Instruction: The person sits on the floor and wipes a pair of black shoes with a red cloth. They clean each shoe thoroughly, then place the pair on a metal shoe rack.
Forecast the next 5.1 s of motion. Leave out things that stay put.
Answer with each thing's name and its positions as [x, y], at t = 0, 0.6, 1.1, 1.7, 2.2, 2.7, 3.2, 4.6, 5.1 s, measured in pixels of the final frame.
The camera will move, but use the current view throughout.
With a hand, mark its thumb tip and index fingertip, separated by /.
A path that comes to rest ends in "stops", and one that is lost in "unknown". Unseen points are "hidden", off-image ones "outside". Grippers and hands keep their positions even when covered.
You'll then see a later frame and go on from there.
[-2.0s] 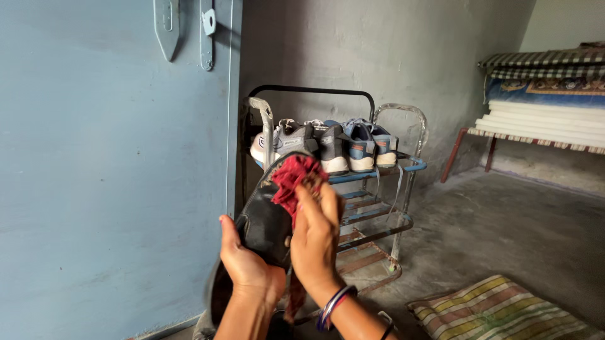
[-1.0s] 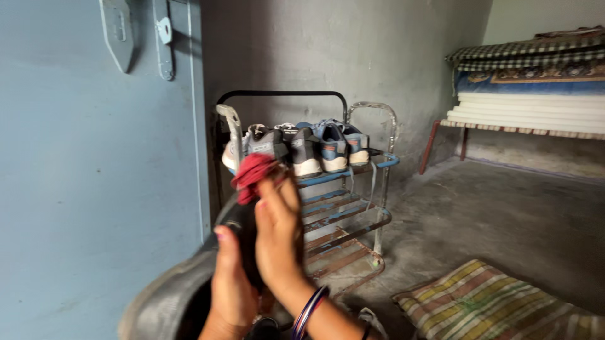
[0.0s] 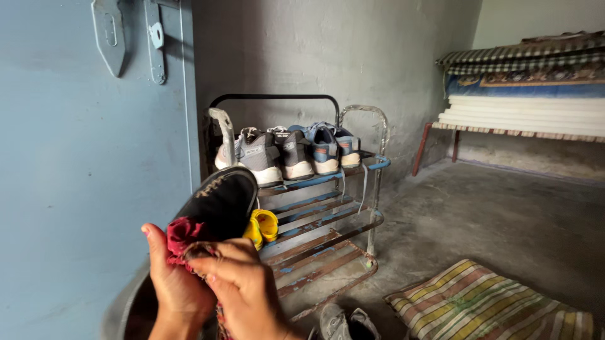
black leather slip-on shoe: [203, 227] [171, 275] [181, 288] [203, 277] [193, 257] [227, 243] [231, 222] [223, 203] [227, 215]
red patterned cloth: [186, 241] [208, 222] [194, 253] [223, 239] [313, 221] [265, 180] [308, 186] [248, 222] [248, 180]
left hand: [146, 226]/[199, 212] [249, 266]/[261, 258] [210, 276]/[199, 268] [266, 276]/[273, 281] [239, 249]/[246, 260] [232, 236]/[243, 222] [185, 222]/[204, 212] [167, 226]/[208, 198] [185, 234]/[223, 209]
right hand: [217, 269]/[200, 256] [228, 231]/[222, 218] [219, 268]/[205, 260] [242, 247]/[231, 240] [314, 201]/[309, 196] [276, 202]/[261, 185] [324, 183]/[320, 164] [247, 273]/[251, 231] [258, 214]/[255, 179]

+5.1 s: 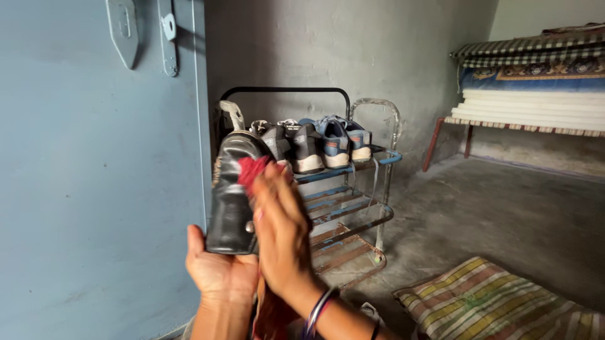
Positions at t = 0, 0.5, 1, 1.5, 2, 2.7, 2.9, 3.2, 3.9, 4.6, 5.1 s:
black leather slip-on shoe: [233, 210] [244, 228] [230, 220] [208, 282] [213, 268] [220, 266] [241, 233] [240, 255] [227, 247] [204, 263] [219, 263]
red patterned cloth: [253, 175] [266, 159] [244, 262] [246, 208] [264, 189] [280, 181] [259, 194] [295, 174] [285, 164] [241, 181] [285, 292]
left hand: [191, 228]/[228, 203] [211, 216]/[254, 197] [182, 216]/[237, 200] [221, 212]/[258, 192] [228, 207]/[280, 194] [239, 209]/[285, 199] [214, 205]/[260, 191] [256, 214]/[298, 205] [241, 211]/[288, 199] [217, 215]/[258, 196] [295, 260]/[303, 273]
right hand: [263, 208]/[260, 173] [281, 176]/[283, 145] [264, 249]/[251, 254] [252, 205]/[244, 175] [279, 192]/[275, 171] [296, 194]/[290, 178] [270, 223]/[264, 199] [316, 172]/[314, 143] [303, 176]/[306, 146] [272, 197]/[257, 169] [269, 222]/[257, 212]

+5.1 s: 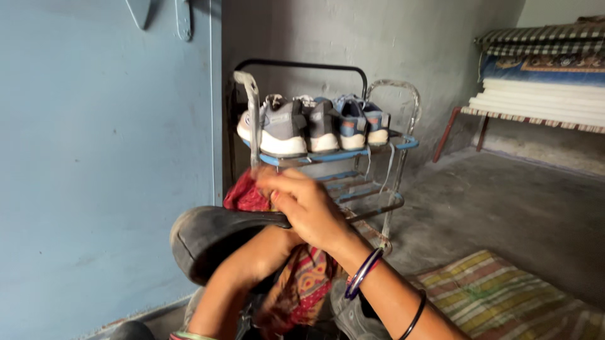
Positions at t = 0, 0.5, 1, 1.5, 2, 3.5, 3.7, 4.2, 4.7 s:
black leather slip-on shoe: [227, 236] [237, 239] [237, 240] [257, 230] [263, 195] [251, 253] [247, 284] [249, 272] [244, 269]
red patterned cloth: [293, 269] [315, 274] [313, 304] [310, 307] [313, 294] [294, 289] [331, 288] [297, 302] [304, 303]
left hand: [304, 238]/[312, 252] [314, 265]/[313, 271] [307, 286]/[305, 286] [309, 285]/[307, 278] [267, 199]/[282, 198] [277, 191]/[314, 195] [315, 217]/[326, 244] [282, 206]/[309, 220] [295, 221]/[314, 231]
right hand: [280, 199]/[268, 187] [285, 204]/[270, 190] [260, 243]/[260, 206] [290, 230]/[277, 202] [291, 211]/[287, 184] [303, 221]/[300, 203] [301, 215]/[311, 223] [304, 228]/[296, 214] [304, 228]/[305, 237]

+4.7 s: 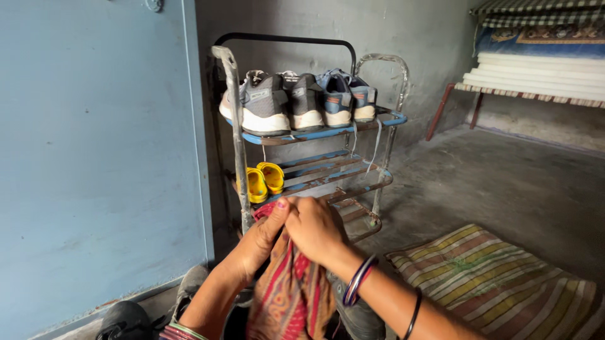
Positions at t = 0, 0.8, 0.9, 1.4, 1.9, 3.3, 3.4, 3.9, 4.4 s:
black leather slip-on shoe: [226, 251] [217, 246] [219, 239] [223, 240] [236, 235] [234, 183] [226, 182] [231, 191] [272, 192]
red patterned cloth: [288, 283] [271, 279] [267, 282] [267, 267] [287, 287] [254, 243] [254, 257] [296, 185] [306, 151]
left hand: [277, 202]/[299, 212] [286, 208]/[283, 226] [288, 204]/[279, 231] [266, 194]/[280, 219] [304, 225]/[295, 244] [206, 174]/[245, 165] [196, 176]/[235, 166] [214, 179]/[244, 171] [279, 194]/[285, 181]
right hand: [288, 209]/[289, 218] [265, 259]/[260, 223] [265, 252]/[265, 213] [272, 251]/[273, 217] [285, 270]/[270, 231] [267, 274]/[256, 242] [278, 274]/[253, 262] [285, 206]/[295, 162] [304, 152]/[310, 119]

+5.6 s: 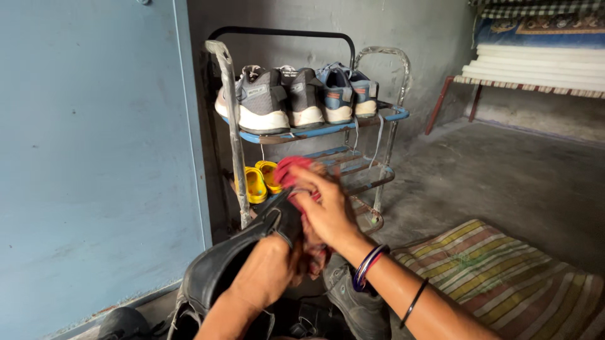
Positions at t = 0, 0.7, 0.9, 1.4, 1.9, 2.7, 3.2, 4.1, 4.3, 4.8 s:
black leather slip-on shoe: [248, 247] [232, 252] [235, 254] [234, 255] [258, 208] [251, 184] [237, 232] [259, 245] [265, 248] [283, 245]
red patterned cloth: [302, 198] [286, 246] [293, 246] [292, 238] [265, 213] [282, 166] [302, 198] [328, 292] [321, 316] [321, 316]
left hand: [294, 249]/[295, 252] [290, 264]/[294, 257] [282, 273]/[284, 267] [291, 258]/[294, 254] [235, 188]/[257, 194] [254, 182]/[284, 189] [292, 221]/[277, 236] [233, 211]/[257, 206] [235, 221]/[251, 212] [268, 220]/[277, 221]
right hand: [301, 193]/[292, 169] [284, 237]/[264, 222] [286, 231]/[277, 217] [299, 213]/[281, 199] [272, 218]/[263, 190] [276, 170]/[282, 144] [299, 187]/[297, 169] [316, 274]/[316, 238] [294, 281]/[293, 234] [287, 295]/[297, 248]

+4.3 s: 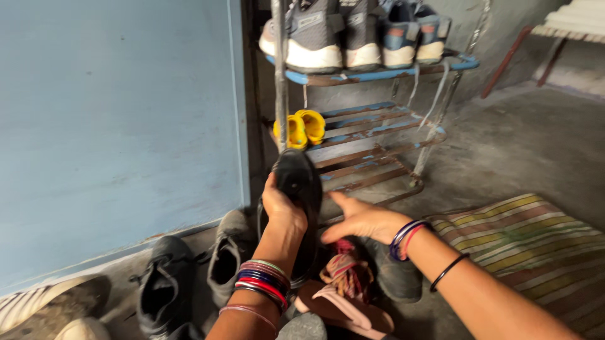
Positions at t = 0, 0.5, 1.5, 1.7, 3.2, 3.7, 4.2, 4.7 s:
black leather slip-on shoe: [298, 203] [317, 203] [326, 236] [325, 230] [513, 138] outside outside outside
black leather slip-on shoe: [304, 269] [304, 269] [322, 248] [330, 240] hidden hidden hidden hidden
left hand: [270, 174]/[286, 167] [303, 177]/[311, 178] [303, 282]/[250, 251] [304, 291]/[263, 250] [436, 224]/[393, 187] [601, 112]/[500, 92] outside/[525, 12] [542, 67]/[485, 52]
right hand: [327, 238]/[328, 193] [318, 251]/[332, 206] [327, 260]/[343, 250] [321, 259]/[351, 239] [540, 169]/[558, 135] outside outside outside

